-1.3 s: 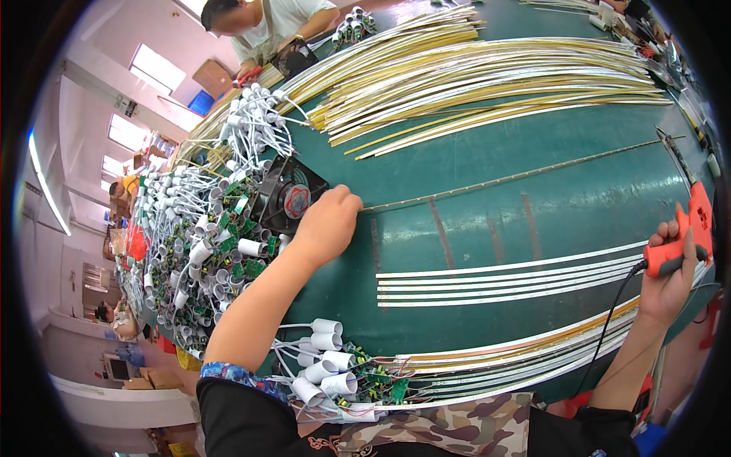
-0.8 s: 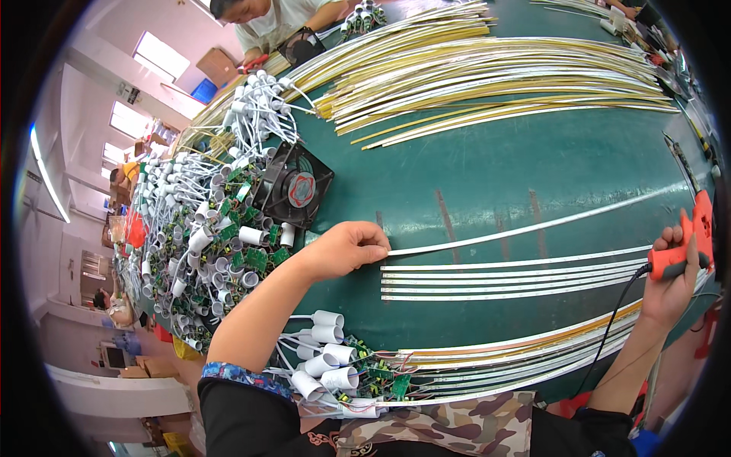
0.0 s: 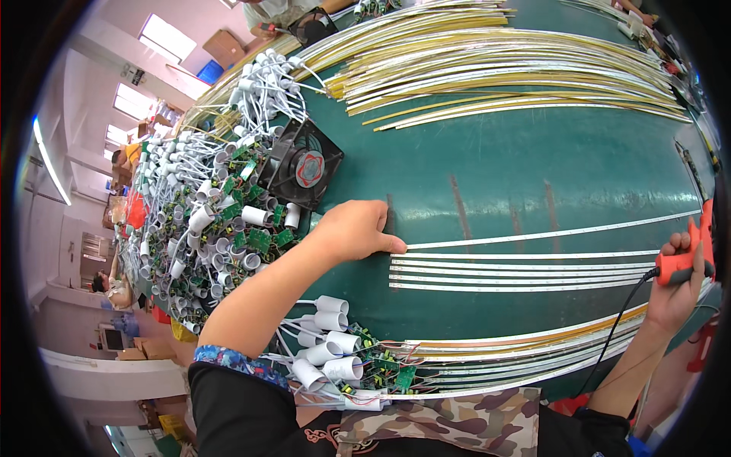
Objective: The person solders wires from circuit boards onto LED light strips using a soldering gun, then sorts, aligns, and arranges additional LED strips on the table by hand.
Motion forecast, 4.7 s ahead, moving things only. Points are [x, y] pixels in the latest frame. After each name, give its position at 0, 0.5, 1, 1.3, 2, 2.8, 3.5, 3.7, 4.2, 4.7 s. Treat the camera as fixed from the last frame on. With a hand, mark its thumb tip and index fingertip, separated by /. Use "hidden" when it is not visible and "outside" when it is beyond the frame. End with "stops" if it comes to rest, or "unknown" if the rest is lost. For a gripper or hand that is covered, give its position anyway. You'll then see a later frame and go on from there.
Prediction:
white LED strip: hidden hidden [549, 102] [550, 104] [555, 139] [557, 223] stops
white LED strip: hidden hidden hidden hidden hidden [546, 106] [546, 106] [546, 106] [553, 105] [549, 126]
left hand: [398, 250]/[370, 235] [396, 255]/[367, 240] [396, 136]/[389, 126] [391, 131]/[384, 129] [377, 193]/[369, 207] [393, 237]/[392, 237] [391, 231]/[364, 224] [398, 146]/[385, 144] [401, 137]/[394, 133] [395, 167]/[392, 162]

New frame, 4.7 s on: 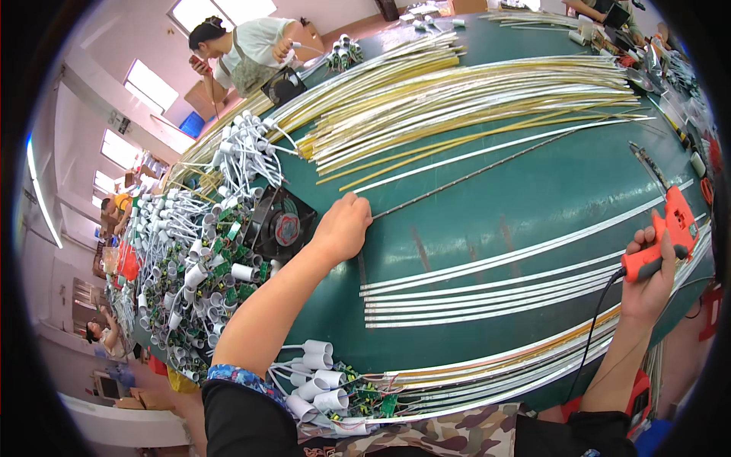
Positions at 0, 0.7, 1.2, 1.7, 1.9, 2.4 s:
white LED strip: [505, 160] [519, 224] [515, 222] [524, 223] stops
white LED strip: [503, 146] [503, 146] [503, 146] [512, 171] [522, 177] [500, 181]
left hand: [368, 218]/[364, 214] [365, 284]/[373, 282] [369, 281]/[352, 271] [358, 203]/[355, 198] [355, 213]/[351, 210] [341, 229]/[339, 229]

